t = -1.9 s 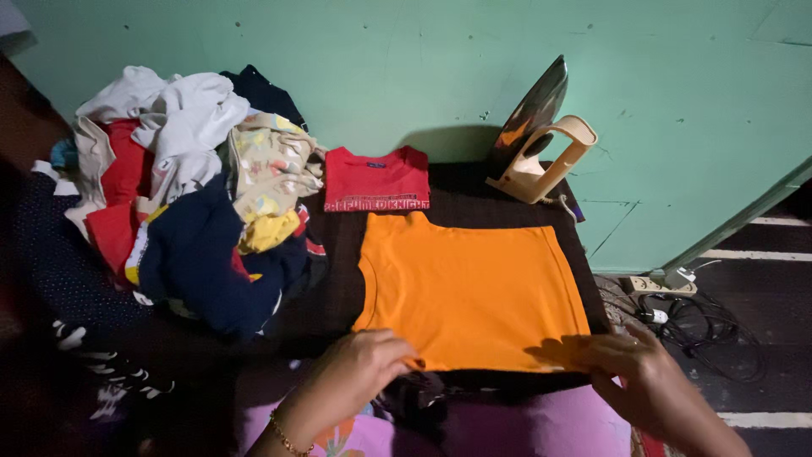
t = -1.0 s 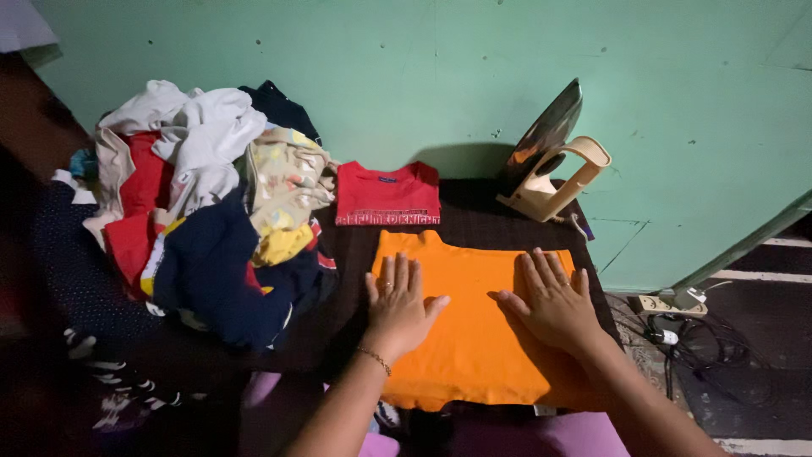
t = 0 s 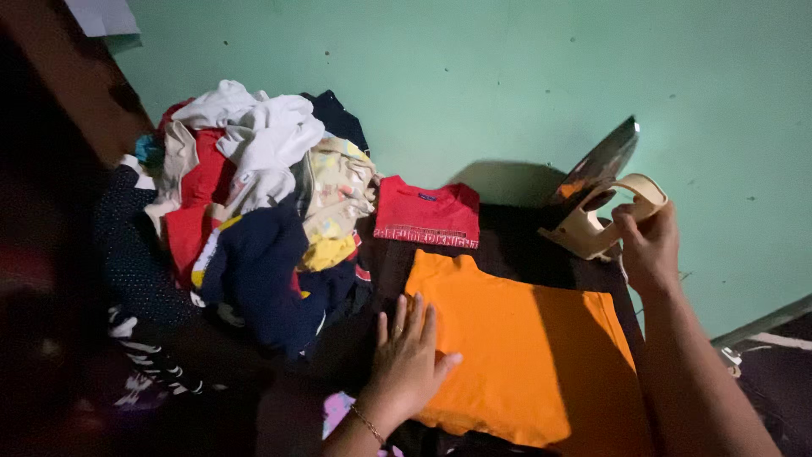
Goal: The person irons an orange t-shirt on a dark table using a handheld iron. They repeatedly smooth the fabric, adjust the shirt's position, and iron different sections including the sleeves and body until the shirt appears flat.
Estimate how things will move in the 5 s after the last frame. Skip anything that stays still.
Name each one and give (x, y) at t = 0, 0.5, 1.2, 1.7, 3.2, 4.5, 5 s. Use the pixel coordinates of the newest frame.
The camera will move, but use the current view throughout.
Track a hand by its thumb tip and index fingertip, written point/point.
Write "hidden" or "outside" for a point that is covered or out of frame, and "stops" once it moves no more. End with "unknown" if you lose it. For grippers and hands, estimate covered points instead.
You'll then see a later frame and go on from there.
cream clothes iron: (599, 203) (514, 249) (488, 271) (490, 270) (514, 302) (555, 329) (598, 349)
left hand: (457, 357)/(427, 306) (442, 248)/(430, 198) (441, 251)/(444, 217) (438, 245)/(446, 213) (460, 285)/(476, 239) (489, 306)/(509, 263) (529, 319)/(549, 279)
right hand: (621, 217)/(636, 204) (505, 219)/(522, 192) (453, 266)/(470, 234) (447, 268)/(464, 228) (472, 296)/(486, 249) (510, 322)/(517, 273) (545, 335)/(562, 294)

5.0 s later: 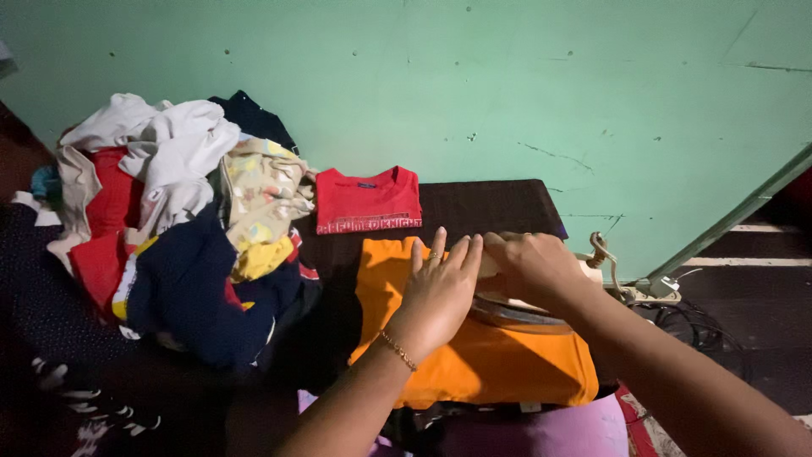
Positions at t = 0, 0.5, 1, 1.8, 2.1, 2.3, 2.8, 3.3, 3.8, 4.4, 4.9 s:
orange t-shirt: (477, 335) (477, 335) (477, 335) (477, 335) (477, 335) (477, 335) (477, 335) (477, 335) (477, 335) (477, 335) (469, 317)
cream clothes iron: (527, 289) (524, 258) (512, 289) (508, 306) (516, 283) (520, 269) (532, 243) (517, 169) (521, 147) (522, 158) (527, 156)
left hand: (462, 277)/(474, 236) (465, 245)/(477, 205) (444, 286)/(464, 242) (440, 298)/(461, 252) (446, 277)/(469, 231) (457, 256)/(473, 214) (444, 244)/(458, 197) (462, 296)/(452, 251) (468, 310)/(452, 265) (466, 308)/(450, 264) (404, 260)/(404, 230)
right hand: (480, 288)/(489, 247) (483, 255)/(490, 215) (466, 298)/(468, 244) (464, 309)/(471, 261) (475, 283)/(482, 239) (476, 268)/(485, 222) (489, 230)/(511, 200) (530, 131)/(543, 143) (545, 133)/(550, 142) (533, 170)/(548, 159) (537, 251)/(530, 222)

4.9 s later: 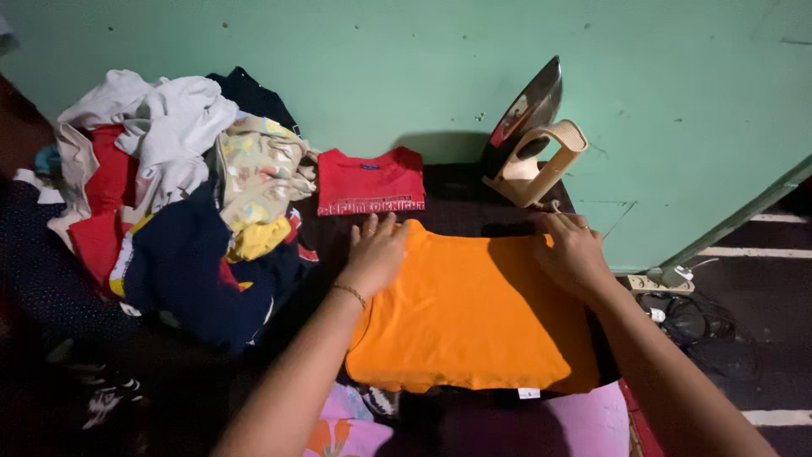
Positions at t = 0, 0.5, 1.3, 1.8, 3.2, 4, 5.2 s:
orange t-shirt: (469, 310) (470, 314) (467, 289) (465, 298) stops
left hand: (404, 252)/(406, 221) (420, 254)/(427, 220) (398, 205)/(403, 203) (389, 263)/(397, 249) (383, 238)/(389, 232) (442, 277)/(431, 239) (417, 270)/(412, 265)
right hand: (540, 247)/(534, 216) (530, 256)/(518, 236) (534, 229)/(526, 215) (537, 261)/(530, 252) (548, 246)/(548, 232) (490, 276)/(519, 237) (548, 261)/(541, 250)

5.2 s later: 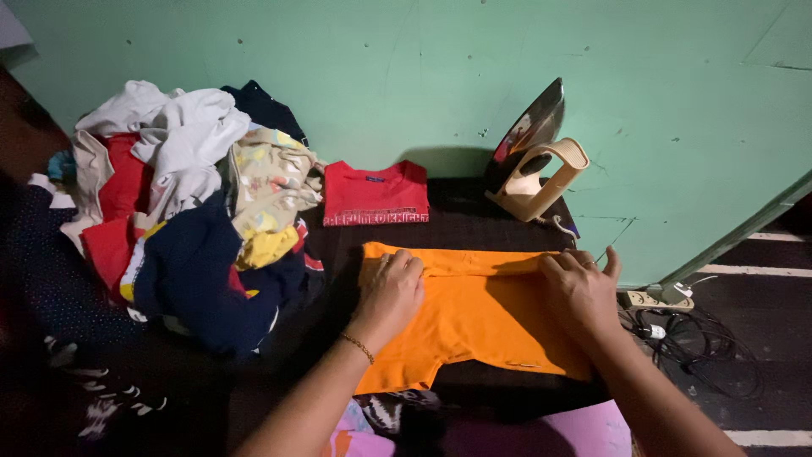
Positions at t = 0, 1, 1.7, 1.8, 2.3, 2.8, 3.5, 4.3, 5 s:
cream clothes iron: (534, 163) (534, 163) (536, 165) (539, 162) (487, 242) (456, 251) (443, 256) (467, 260) (471, 257)
left hand: (422, 279)/(417, 274) (438, 277)/(439, 247) (437, 275)/(426, 243) (431, 266)/(420, 234) (417, 214)/(399, 163) (398, 232)/(407, 198) (425, 224)/(425, 194) (446, 238)/(454, 206) (444, 236)/(454, 211)
right hand: (551, 272)/(544, 261) (492, 284)/(518, 245) (552, 174)/(572, 160) (556, 173)/(572, 160) (454, 225)/(472, 196) (419, 259)/(432, 222) (455, 233)/(446, 227) (478, 246)/(470, 221) (479, 244)/(471, 224)

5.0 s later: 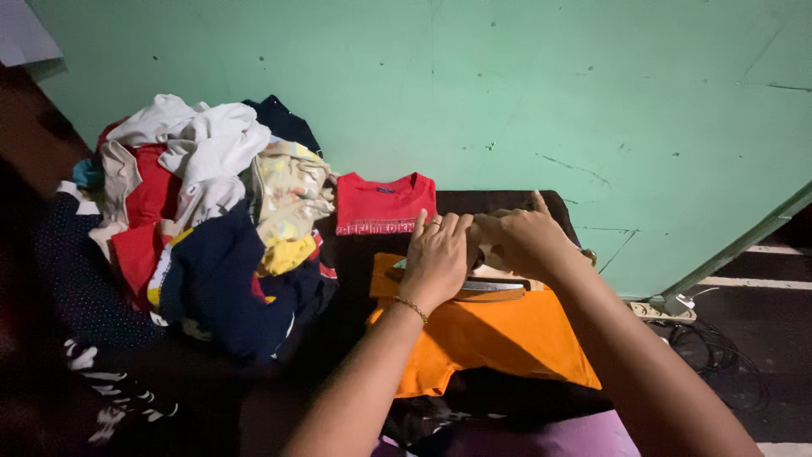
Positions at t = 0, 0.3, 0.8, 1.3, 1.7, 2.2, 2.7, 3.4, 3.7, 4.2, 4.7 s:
cream clothes iron: (482, 264) (469, 265) (474, 267) (503, 268) (521, 270) (516, 269) (531, 268) (543, 268) (529, 270) (512, 269) (513, 269)
left hand: (456, 243)/(465, 220) (442, 241)/(453, 216) (454, 245)/(458, 224) (481, 247)/(492, 219) (498, 250)/(508, 223) (491, 243)/(501, 218) (506, 244)/(516, 217) (520, 241)/(531, 219) (507, 243)/(518, 220) (495, 245)/(501, 221) (491, 242)/(501, 219)
right hand: (490, 252)/(482, 232) (475, 252)/(465, 226) (483, 254)/(469, 221) (523, 251)/(503, 226) (541, 253)/(515, 225) (530, 254)/(510, 222) (550, 253)/(527, 227) (564, 256)/(541, 223) (546, 257)/(530, 222) (527, 256)/(510, 223) (527, 257)/(517, 231)

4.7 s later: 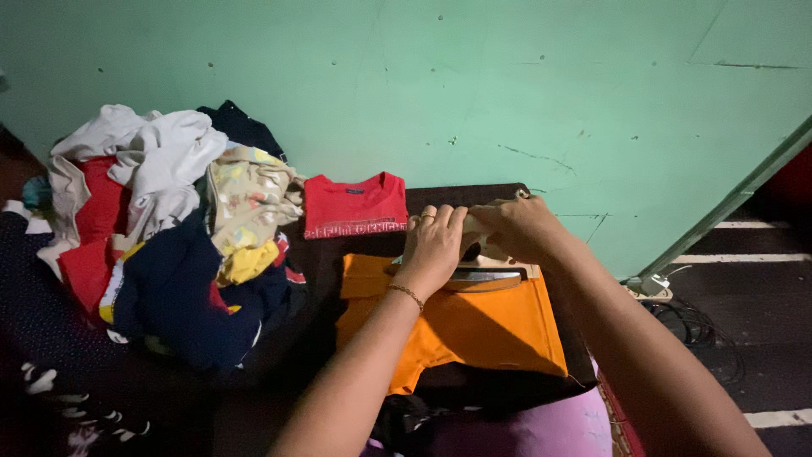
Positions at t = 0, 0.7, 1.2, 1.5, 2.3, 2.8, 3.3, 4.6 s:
cream clothes iron: (477, 256) (449, 243) (419, 254) (411, 253) (419, 255) (427, 256) (434, 254) (438, 256)
left hand: (453, 232)/(462, 208) (425, 220)/(435, 195) (396, 235)/(403, 207) (393, 235)/(394, 207) (392, 235)/(402, 206) (398, 236)/(408, 207) (405, 235)/(417, 208) (413, 239)/(419, 210)
right hand: (489, 244)/(478, 220) (469, 229)/(453, 208) (435, 241)/(418, 215) (425, 236)/(404, 214) (435, 239)/(418, 214) (433, 248)/(421, 209) (446, 242)/(432, 209) (455, 239)/(432, 211)

